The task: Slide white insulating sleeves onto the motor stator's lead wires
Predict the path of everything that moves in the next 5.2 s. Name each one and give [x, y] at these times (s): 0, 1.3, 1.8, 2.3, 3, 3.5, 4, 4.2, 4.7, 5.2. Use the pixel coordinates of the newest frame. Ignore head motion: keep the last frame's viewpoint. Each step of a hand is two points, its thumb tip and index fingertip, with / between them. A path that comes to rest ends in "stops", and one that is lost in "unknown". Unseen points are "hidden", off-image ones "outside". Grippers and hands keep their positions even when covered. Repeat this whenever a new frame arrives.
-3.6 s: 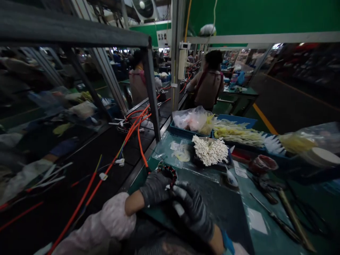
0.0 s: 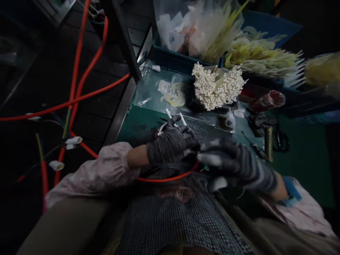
motor stator with orange cable: [173, 140] [169, 140] [170, 140] [172, 141] [170, 138] [177, 154] [176, 154] [181, 156] [181, 156] [184, 154]
curved green circuit board: hidden [191, 146] [204, 139] [207, 136] [161, 148] hidden hidden hidden hidden hidden
left hand: [192, 147]/[195, 147] [154, 92]/[158, 88] [151, 92]/[149, 86] [177, 162]/[173, 150] [156, 146]/[158, 120] [174, 167]/[178, 140] unknown
right hand: [211, 178]/[199, 158] [188, 154]/[181, 146] [197, 150]/[189, 141] [210, 137]/[198, 138] [163, 151]/[160, 145] [172, 168]/[164, 162] [186, 167]/[182, 160] [183, 159]/[189, 139] [184, 165]/[182, 151] [189, 164]/[188, 150]

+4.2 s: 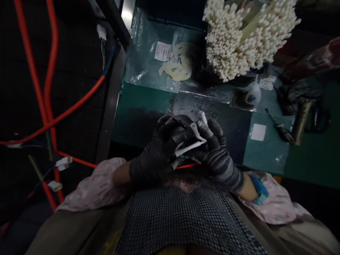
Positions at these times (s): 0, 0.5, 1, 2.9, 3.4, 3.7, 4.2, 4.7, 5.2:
motor stator with orange cable: [185, 144] [186, 143] [189, 141] hidden [167, 117] stops
thin white cable tie: hidden hidden hidden hidden hidden hidden hidden [184, 141] [167, 118]
left hand: [179, 153]/[193, 134] [176, 155]/[192, 136] [187, 151]/[184, 132] unknown
right hand: [188, 146]/[196, 123] [190, 152]/[187, 138] [195, 151]/[195, 137] [220, 104]/[223, 88] [238, 80]/[244, 81] [233, 112]/[243, 104] unknown

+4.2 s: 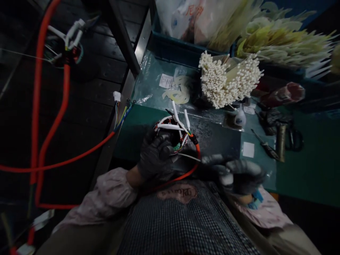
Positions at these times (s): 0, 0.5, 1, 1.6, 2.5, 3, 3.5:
thin white cable tie: hidden [185, 158] [169, 136] [179, 148] [183, 141] [175, 152] hidden
left hand: [175, 152]/[172, 152] [176, 150]/[174, 152] [175, 152]/[178, 151] [178, 152]/[178, 149] [178, 152]/[181, 147] [179, 152]/[183, 142] [162, 157]/[168, 151]

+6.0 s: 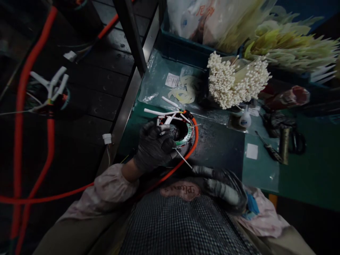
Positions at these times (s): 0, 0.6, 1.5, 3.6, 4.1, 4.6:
motor stator with orange cable: [176, 132] [177, 131] [177, 129] [186, 150] [186, 152] [205, 147]
small white glue bottle: [245, 120] [245, 120] [245, 120] [197, 169] [200, 169] [217, 162]
curved green circuit board: [185, 139] [184, 140] [190, 128] [190, 158] [190, 160] [211, 149]
thin white cable tie: [183, 158] [182, 136] [179, 145] [191, 178] [192, 181] [206, 174]
left hand: [177, 147]/[175, 143] [175, 147]/[178, 141] [176, 146]/[178, 141] [177, 154]/[182, 137] [177, 161]/[185, 144] [208, 142]/[213, 130]
right hand: [205, 180]/[190, 170] [181, 145]/[181, 134] [181, 148]/[179, 147] [194, 171]/[189, 162] [197, 169]/[192, 164] [211, 162]/[207, 157]

